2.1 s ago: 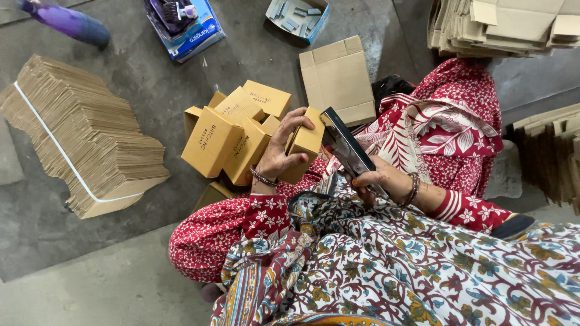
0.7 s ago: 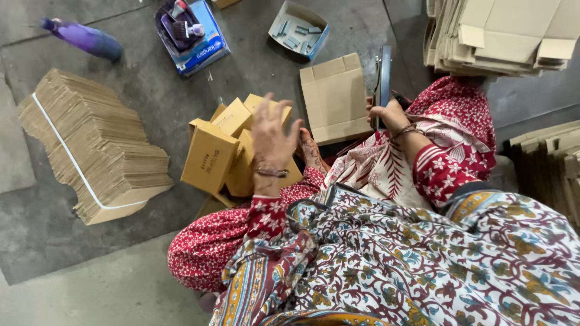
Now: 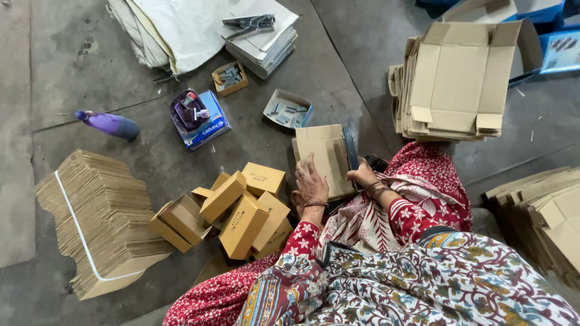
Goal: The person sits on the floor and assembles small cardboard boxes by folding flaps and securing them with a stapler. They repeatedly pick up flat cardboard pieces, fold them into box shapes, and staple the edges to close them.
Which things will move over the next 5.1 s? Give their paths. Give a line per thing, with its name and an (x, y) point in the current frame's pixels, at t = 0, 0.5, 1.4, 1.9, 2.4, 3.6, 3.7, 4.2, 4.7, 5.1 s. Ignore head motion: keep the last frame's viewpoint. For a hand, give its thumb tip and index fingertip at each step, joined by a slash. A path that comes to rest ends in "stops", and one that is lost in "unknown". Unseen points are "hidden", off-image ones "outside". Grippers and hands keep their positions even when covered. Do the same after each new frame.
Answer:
black and silver plier stapler: (350, 154) (333, 169) (281, 214) (281, 214) (293, 178) (314, 224) (314, 224) (311, 229) (310, 242) (311, 233)
small tan folding cardboard box: (322, 161) (308, 175) (311, 221) (300, 237) (286, 231) (277, 221) (281, 221) (281, 224) (282, 222) (278, 213)
left hand: (325, 175)/(311, 151) (280, 193)/(271, 169) (276, 212)/(276, 197) (259, 216)/(265, 195) (245, 211)/(269, 189) (279, 235)/(281, 205) (287, 236)/(284, 206) (288, 241)/(288, 211) (286, 234)/(288, 207) (286, 227)/(277, 193)
right hand: (342, 172)/(347, 159) (327, 172)/(334, 154) (321, 194)/(308, 181) (282, 207)/(287, 196) (310, 167)/(306, 156) (347, 248)/(325, 244) (343, 247)/(323, 244) (326, 256)/(327, 255) (339, 278)/(330, 267) (332, 255)/(319, 234)

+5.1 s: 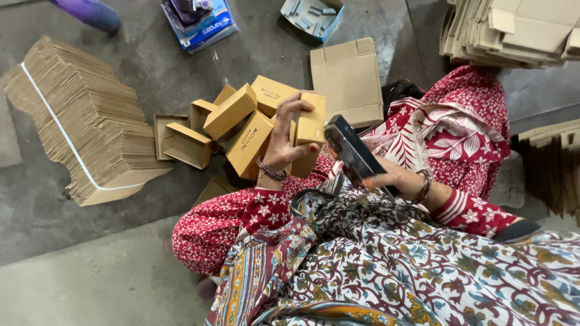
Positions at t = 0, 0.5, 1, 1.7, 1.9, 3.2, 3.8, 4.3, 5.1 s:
black and silver plier stapler: (355, 156) (364, 77) (359, 81) (359, 81) (359, 81) (359, 86) (374, 139) (370, 145) (357, 175)
small tan folding cardboard box: (308, 131) (325, 100) (343, 145) (336, 140) (330, 147) (304, 139) (311, 139) (310, 140) (312, 144)
left hand: (319, 148)/(310, 107) (307, 142)/(258, 86) (329, 145)/(330, 105) (320, 131)/(327, 109) (318, 135)/(316, 103) (281, 128)/(293, 103) (309, 142)/(314, 113) (313, 154)/(319, 122) (316, 160)/(323, 132)
right hand: (362, 184)/(346, 162) (361, 88)/(361, 78) (372, 112)/(365, 107) (352, 122)/(354, 91) (337, 130)/(339, 111) (361, 96)/(363, 98) (396, 157)/(356, 156) (388, 173)/(358, 169) (379, 212)/(357, 197)

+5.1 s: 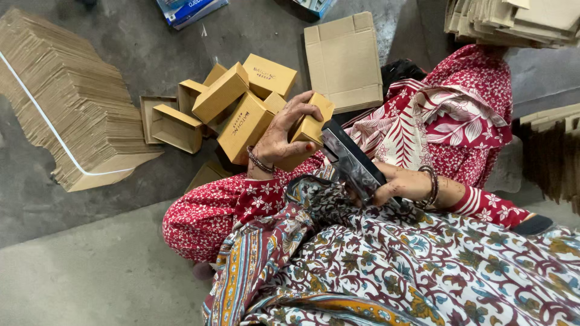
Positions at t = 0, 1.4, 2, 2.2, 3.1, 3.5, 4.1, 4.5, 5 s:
black and silver plier stapler: (353, 163) (391, 50) (393, 54) (389, 52) (345, 70) (345, 70) (345, 70) (353, 61) (370, 105)
small tan folding cardboard box: (306, 129) (229, 126) stops
small tan folding cardboard box: (343, 63) (343, 63) (352, 66) (352, 64) (320, 132) (316, 147) (314, 147) (291, 137) (280, 127)
left hand: (311, 148)/(318, 117) (348, 80)/(330, 55) (337, 62)/(317, 35) (334, 57)/(325, 34) (271, 104)/(265, 89) (281, 109)/(284, 91) (284, 119)/(310, 85) (252, 120)/(277, 83) (252, 143)/(278, 101)
right hand: (375, 201)/(353, 185) (373, 75)/(377, 80) (374, 75)/(375, 77) (369, 76)/(381, 58) (351, 71)/(346, 56) (312, 110)/(314, 85) (315, 109)/(311, 93) (352, 93)/(373, 54) (394, 137)/(354, 126)

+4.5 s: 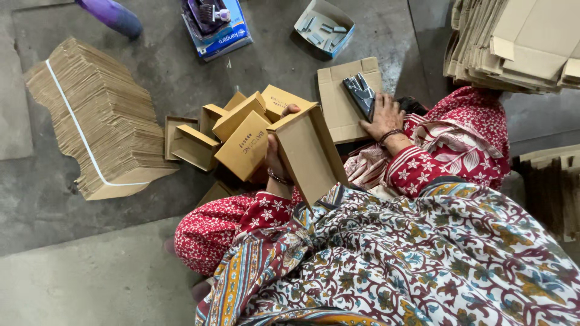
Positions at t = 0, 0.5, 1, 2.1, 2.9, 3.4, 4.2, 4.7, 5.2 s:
black and silver plier stapler: (362, 96) (378, 131) (365, 165) (356, 160) (351, 180) (367, 102) (372, 91) stops
small tan folding cardboard box: (308, 154) (301, 144) (309, 148) (316, 149) (316, 152) (324, 122) (345, 151) (343, 140) (334, 157)
left hand: (275, 137)/(297, 109) (275, 156)/(298, 122) (306, 172)/(314, 134) (323, 174)/(324, 141) (323, 175)/(326, 141) (316, 160)/(280, 98) (332, 149)/(333, 113) (316, 141)/(327, 117) (325, 146)/(325, 115)
right hand: (360, 124)/(380, 91) (399, 160)/(362, 149) (390, 203)/(358, 181) (362, 194)/(360, 199) (360, 217)/(361, 212) (361, 130)/(383, 98) (370, 130)/(363, 123) (382, 120)/(364, 104) (338, 133)/(342, 124)

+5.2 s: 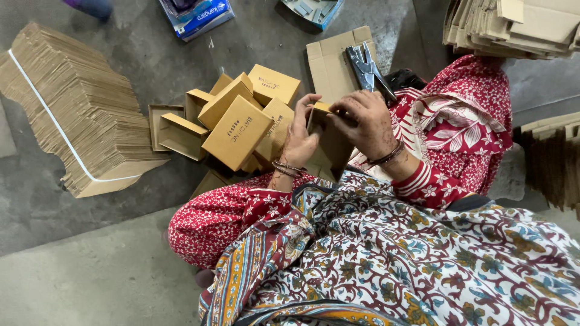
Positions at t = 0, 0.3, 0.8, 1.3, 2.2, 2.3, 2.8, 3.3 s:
black and silver plier stapler: (367, 72) (367, 72) (363, 70) (379, 140) (363, 143) (369, 143) (362, 165) (361, 167)
small tan folding cardboard box: (328, 142) (335, 148) (313, 132) (311, 125) (318, 131) (319, 130) (320, 128) (324, 132)
left hand: (318, 130)/(316, 97) (309, 110)/(324, 107) (277, 112)/(301, 94) (308, 142)/(312, 108) (330, 151)/(326, 117) (328, 149)/(324, 114) (331, 155)/(327, 118) (329, 161)/(331, 123)
right hand: (331, 116)/(335, 107) (337, 113)/(338, 104) (360, 98)/(383, 71) (403, 168)/(361, 162) (368, 174)/(357, 170) (383, 177)/(354, 162) (387, 199)/(359, 181) (388, 202)/(359, 182)

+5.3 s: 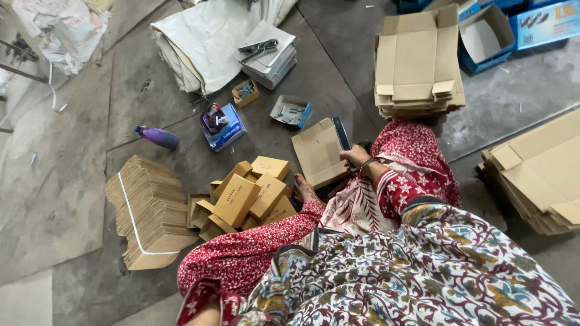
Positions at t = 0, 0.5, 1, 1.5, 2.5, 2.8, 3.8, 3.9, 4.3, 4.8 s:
black and silver plier stapler: (343, 140) (345, 141) (343, 144) (345, 146) (358, 136) (352, 130) (340, 140) stops
left hand: outside outside outside outside (327, 177)/(333, 176) (310, 152)/(312, 145) (321, 165)/(299, 146) (324, 166)/(304, 146) (326, 165)/(316, 151) (322, 158)/(317, 153)
right hand: (336, 155)/(338, 153) (338, 159)/(340, 158) (339, 164)/(341, 161) (341, 166)/(343, 160) (353, 152)/(348, 148) (344, 147)/(340, 134) (339, 156)/(339, 140) (340, 159)/(344, 139) stops

